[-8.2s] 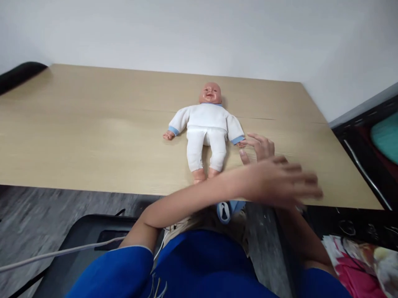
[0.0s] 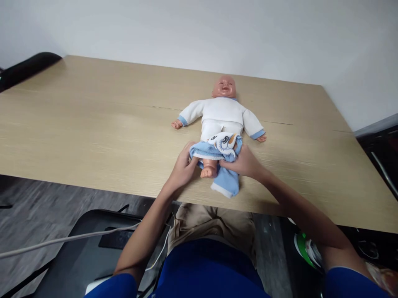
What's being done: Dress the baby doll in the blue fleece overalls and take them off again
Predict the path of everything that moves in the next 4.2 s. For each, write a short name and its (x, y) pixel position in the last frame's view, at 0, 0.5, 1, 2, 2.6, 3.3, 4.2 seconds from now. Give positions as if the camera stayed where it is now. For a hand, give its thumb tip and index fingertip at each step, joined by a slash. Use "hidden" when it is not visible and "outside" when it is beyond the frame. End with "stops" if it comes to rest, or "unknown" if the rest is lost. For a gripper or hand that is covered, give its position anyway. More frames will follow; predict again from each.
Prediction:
blue fleece overalls: (220, 159) (224, 163) (227, 166) (233, 161) (234, 159) (235, 158) (239, 174)
left hand: (203, 150)/(204, 152) (200, 157)/(202, 139) (228, 162)/(228, 151) (231, 168)/(232, 164) (231, 160)/(231, 161) (232, 164)/(230, 160) (231, 168)/(233, 156)
right hand: (218, 161)/(216, 153) (232, 156)/(228, 148) (239, 167)/(228, 151) unknown

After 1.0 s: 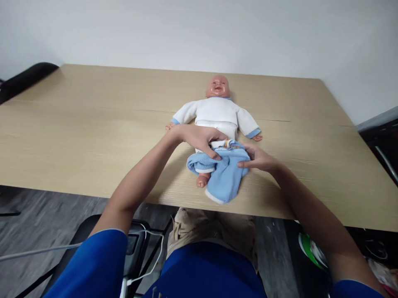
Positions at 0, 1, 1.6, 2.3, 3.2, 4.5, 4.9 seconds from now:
blue fleece overalls: (222, 168) (227, 164) (228, 161) (229, 159) (235, 175) (236, 174) (237, 168)
left hand: (221, 165)/(222, 153) (223, 171)/(226, 166) (223, 163)/(225, 162) (225, 167)/(224, 162) (227, 170)/(229, 157) (236, 169)/(239, 151) (235, 167)/(241, 152)

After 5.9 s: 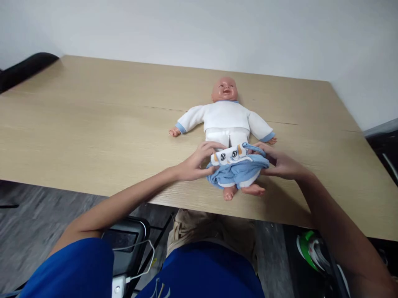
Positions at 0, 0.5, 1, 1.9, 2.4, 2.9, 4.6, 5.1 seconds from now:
baby doll in white clothes: (227, 128) (227, 128) (227, 128) (224, 130) (224, 133) (224, 133) (225, 134) (225, 137)
blue fleece overalls: (237, 166) (229, 162) (224, 158) (224, 149) (224, 150) (223, 148) (224, 144) (223, 148)
left hand: (219, 169)/(221, 162) (213, 157)/(215, 152) (208, 137)/(205, 142) (209, 118)/(205, 126) (206, 122)/(205, 125) (204, 135)/(200, 130) (203, 116)/(202, 123) (202, 116)/(200, 122)
right hand: (253, 173)/(245, 156) (247, 154)/(239, 148) (244, 144)/(243, 145) (241, 129)/(241, 132) (246, 125)/(243, 125) (244, 136)/(241, 134) (251, 123)/(251, 129) (244, 126)/(250, 130)

